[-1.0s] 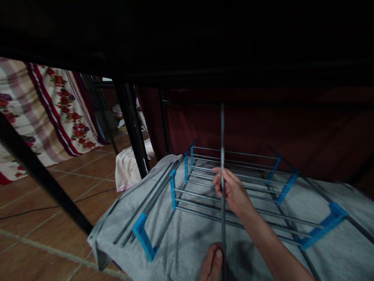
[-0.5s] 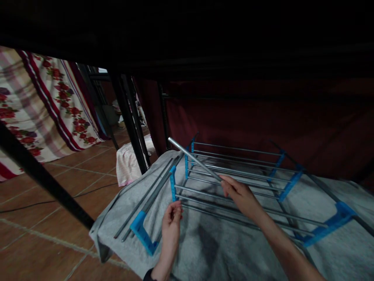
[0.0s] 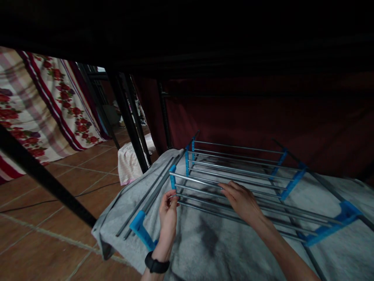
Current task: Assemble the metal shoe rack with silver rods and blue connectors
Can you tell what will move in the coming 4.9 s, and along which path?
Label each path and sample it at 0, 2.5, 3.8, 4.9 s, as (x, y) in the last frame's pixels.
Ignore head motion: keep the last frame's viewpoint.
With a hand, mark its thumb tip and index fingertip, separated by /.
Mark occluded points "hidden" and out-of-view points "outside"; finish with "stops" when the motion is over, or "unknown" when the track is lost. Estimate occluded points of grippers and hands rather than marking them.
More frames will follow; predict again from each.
silver metal rod: (240, 190) (234, 187) (234, 182) (233, 182)
left hand: (177, 196)/(175, 193) (193, 190)/(192, 173) (215, 183)/(221, 180) (215, 183)/(219, 178)
right hand: (224, 191)/(217, 186) (221, 186)/(220, 186) (364, 209)/(357, 200) (349, 202)/(339, 204)

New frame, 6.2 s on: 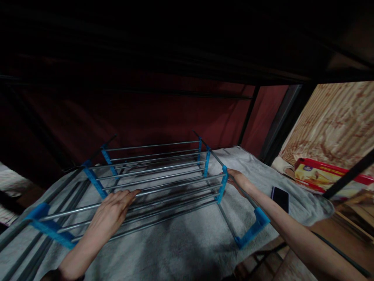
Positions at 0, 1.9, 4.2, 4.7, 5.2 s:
metal shoe rack with blue connectors: (162, 181) hidden (160, 187) (167, 184) (174, 181)
left hand: (130, 201)/(139, 193) (191, 189)/(194, 187) (28, 235)/(34, 235) (59, 237)/(64, 216) (86, 264)/(87, 249)

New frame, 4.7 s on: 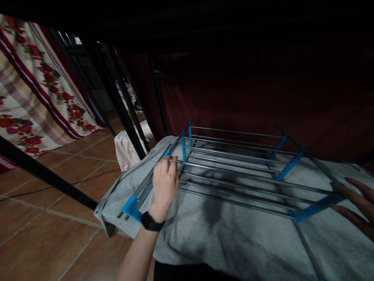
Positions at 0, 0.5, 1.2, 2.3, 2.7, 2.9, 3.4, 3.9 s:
metal shoe rack with blue connectors: (235, 169) (234, 168) (224, 167) (225, 167) (231, 167) (232, 165) (231, 164) (229, 167)
left hand: (175, 170)/(177, 159) (173, 193)/(174, 184) (174, 191)/(174, 188) (175, 190)/(174, 189) (176, 188)/(174, 190) (177, 185)/(173, 188) (178, 186)/(173, 188) (175, 189)/(175, 189)

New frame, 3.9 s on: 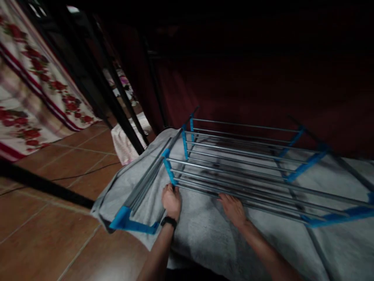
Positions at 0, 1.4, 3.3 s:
left hand: (174, 188)/(174, 187) (174, 188)/(175, 188) (170, 197)/(170, 189)
right hand: (219, 200)/(218, 199) (219, 200)/(216, 198) outside

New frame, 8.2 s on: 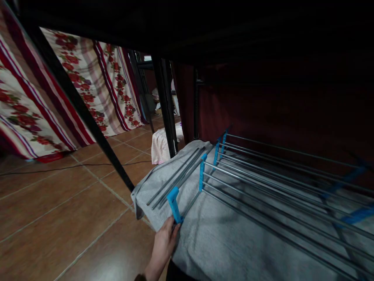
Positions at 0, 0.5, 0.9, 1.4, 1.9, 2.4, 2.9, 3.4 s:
metal shoe rack with blue connectors: (263, 185) (257, 182) (269, 188) (269, 189) (264, 188) stops
left hand: (178, 226)/(178, 225) (177, 224)/(178, 225) (171, 232)/(172, 229) (200, 197)/(201, 188) (201, 192)/(201, 190) stops

